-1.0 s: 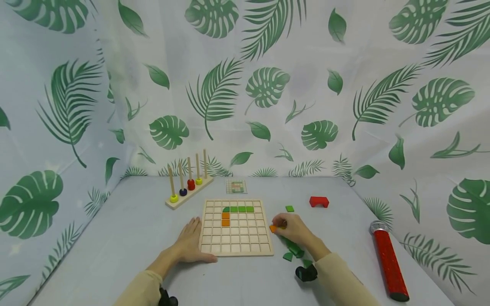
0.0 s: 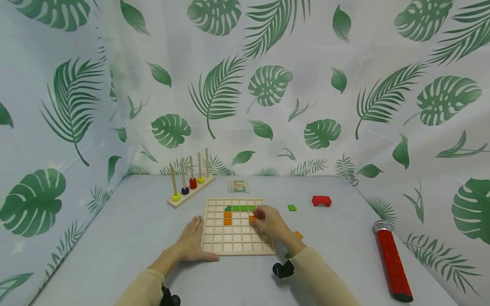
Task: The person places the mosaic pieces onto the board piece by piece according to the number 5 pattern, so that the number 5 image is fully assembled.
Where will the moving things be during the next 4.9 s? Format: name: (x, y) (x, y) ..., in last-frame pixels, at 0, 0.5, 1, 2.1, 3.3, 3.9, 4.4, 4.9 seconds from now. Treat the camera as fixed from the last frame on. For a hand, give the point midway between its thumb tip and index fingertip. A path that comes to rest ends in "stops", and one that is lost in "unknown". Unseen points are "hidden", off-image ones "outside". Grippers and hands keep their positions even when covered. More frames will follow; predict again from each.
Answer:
orange square tile: (252, 219) (241, 221) (236, 222) stops
orange square tile: (299, 235) (299, 235) (299, 235) hidden (297, 235) (299, 226) (283, 221) (265, 222)
right hand: (261, 217) (249, 219) (245, 219) (272, 214) (305, 232) (308, 223) (292, 219) (274, 219)

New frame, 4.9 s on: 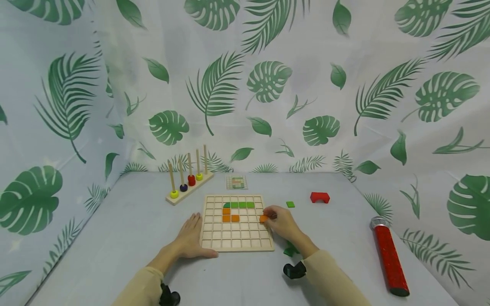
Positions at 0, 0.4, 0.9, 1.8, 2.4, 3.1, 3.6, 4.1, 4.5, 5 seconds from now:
orange square tile: (263, 218) (252, 218) (244, 218) stops
yellow quarter-circle tile: (284, 225) (284, 225) (284, 225) (284, 225) hidden hidden (281, 221) (280, 219) (276, 216) (259, 216)
right hand: (272, 216) (261, 215) (252, 215) (258, 214) (285, 215) (289, 221) (285, 219) (288, 218) (282, 214) (265, 214)

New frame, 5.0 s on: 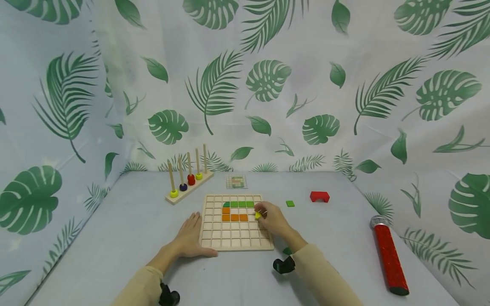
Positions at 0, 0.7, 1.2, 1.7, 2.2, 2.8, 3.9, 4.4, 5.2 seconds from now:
green square tile: (295, 244) (295, 244) (295, 244) (295, 244) (295, 244) (295, 244) (269, 225) (256, 226) (252, 224)
right hand: (265, 213) (258, 213) (268, 212) (284, 218) (299, 228) (302, 242) (278, 222) (265, 223) (262, 221)

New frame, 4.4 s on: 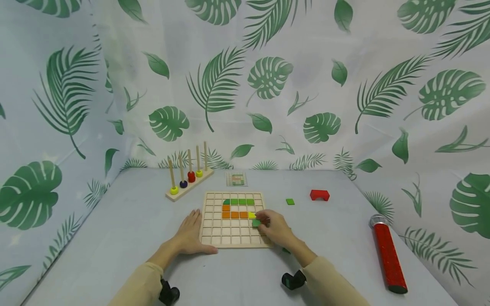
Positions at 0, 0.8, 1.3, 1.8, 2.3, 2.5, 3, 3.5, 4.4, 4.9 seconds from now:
green square tile: (287, 229) (287, 229) (287, 229) (287, 229) (287, 229) (287, 229) (286, 228) (285, 225) (263, 226) (254, 229)
right hand: (265, 221) (262, 219) (281, 212) (294, 217) (299, 224) (297, 226) (293, 225) (293, 221) (271, 223) (262, 227)

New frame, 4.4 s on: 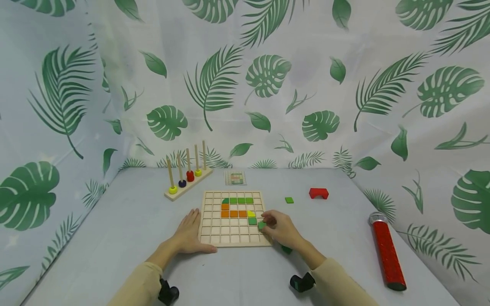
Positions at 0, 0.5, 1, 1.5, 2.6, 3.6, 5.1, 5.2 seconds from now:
green quarter-circle tile: (299, 243) (299, 243) (299, 243) (299, 243) (299, 242) (273, 231) (254, 236) (254, 237)
right hand: (270, 222) (260, 226) (263, 223) (284, 217) (302, 239) (277, 228) (258, 233) (258, 233)

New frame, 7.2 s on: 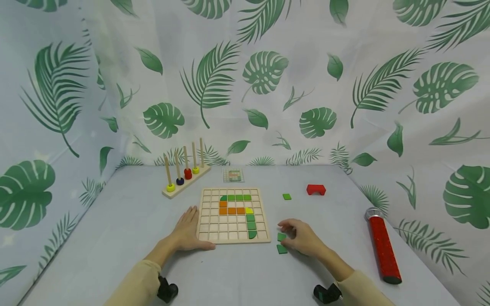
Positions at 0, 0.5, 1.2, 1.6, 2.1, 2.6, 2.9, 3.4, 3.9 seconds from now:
green square tile: (282, 237) (283, 228) (264, 226) (247, 227) (243, 231) stops
right hand: (288, 233) (290, 225) (271, 221) (255, 225) (250, 228) (249, 230) (251, 229) (272, 224) (293, 227)

